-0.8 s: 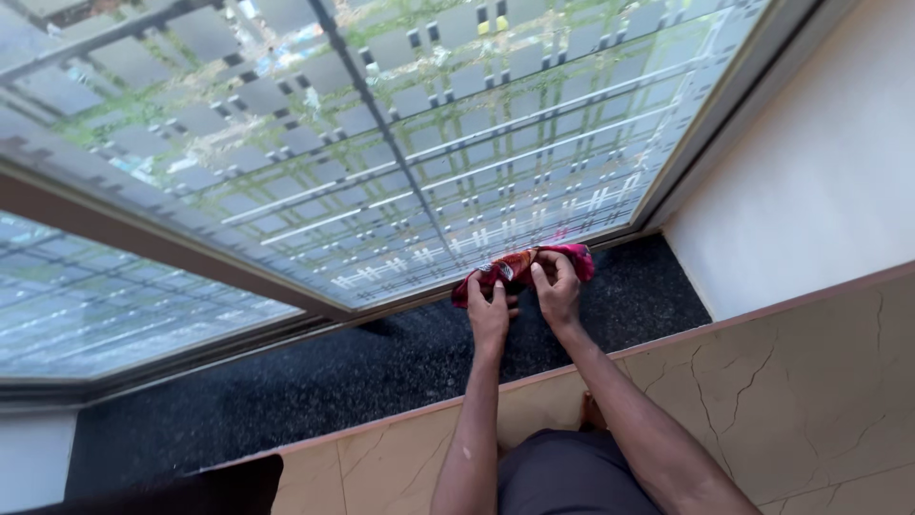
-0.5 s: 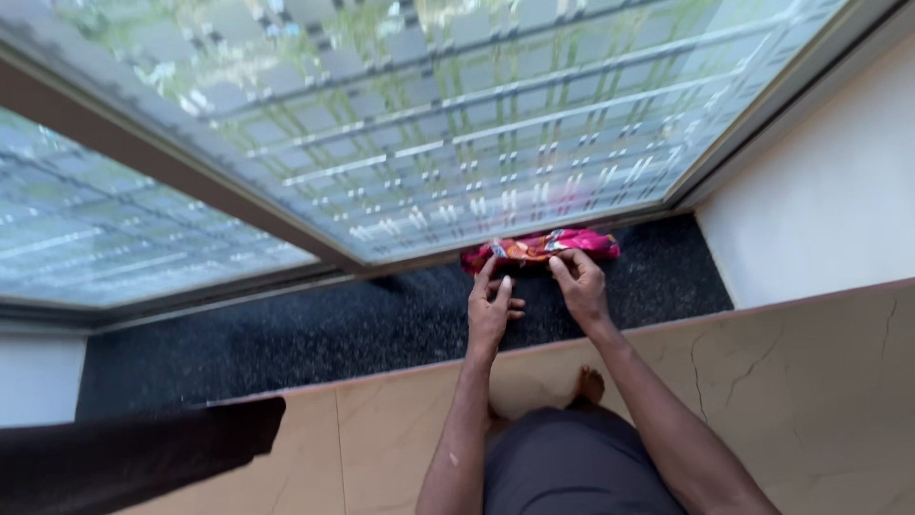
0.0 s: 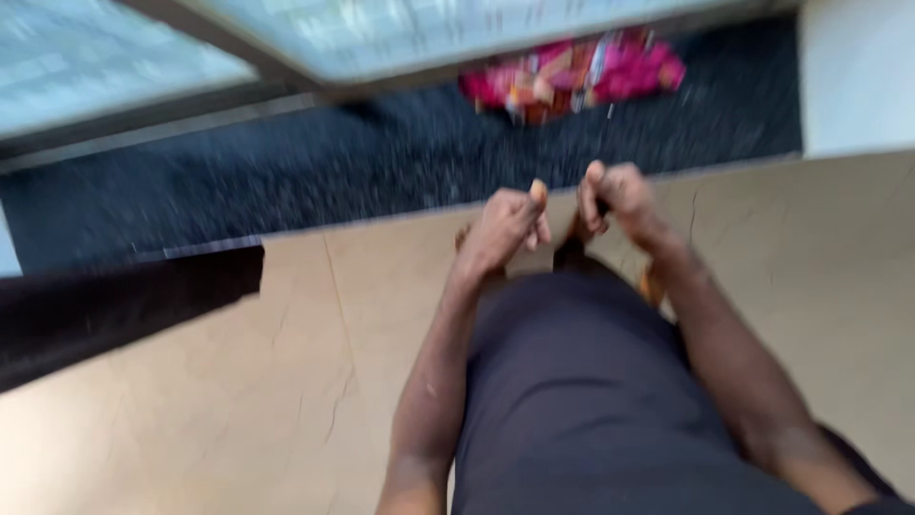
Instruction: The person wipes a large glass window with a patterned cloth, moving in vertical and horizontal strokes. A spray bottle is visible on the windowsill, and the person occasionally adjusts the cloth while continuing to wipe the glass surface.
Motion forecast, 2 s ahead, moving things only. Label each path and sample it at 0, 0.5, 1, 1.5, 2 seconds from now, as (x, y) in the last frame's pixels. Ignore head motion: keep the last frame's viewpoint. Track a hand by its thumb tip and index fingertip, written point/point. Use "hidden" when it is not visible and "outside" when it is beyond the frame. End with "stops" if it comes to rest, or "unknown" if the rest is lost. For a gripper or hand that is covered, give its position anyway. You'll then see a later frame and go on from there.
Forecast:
left hand: (541, 189)/(542, 238) (511, 159)/(519, 221) (506, 111)/(509, 158) stops
right hand: (598, 168)/(593, 217) (601, 148)/(594, 203) (590, 101)/(581, 145) stops

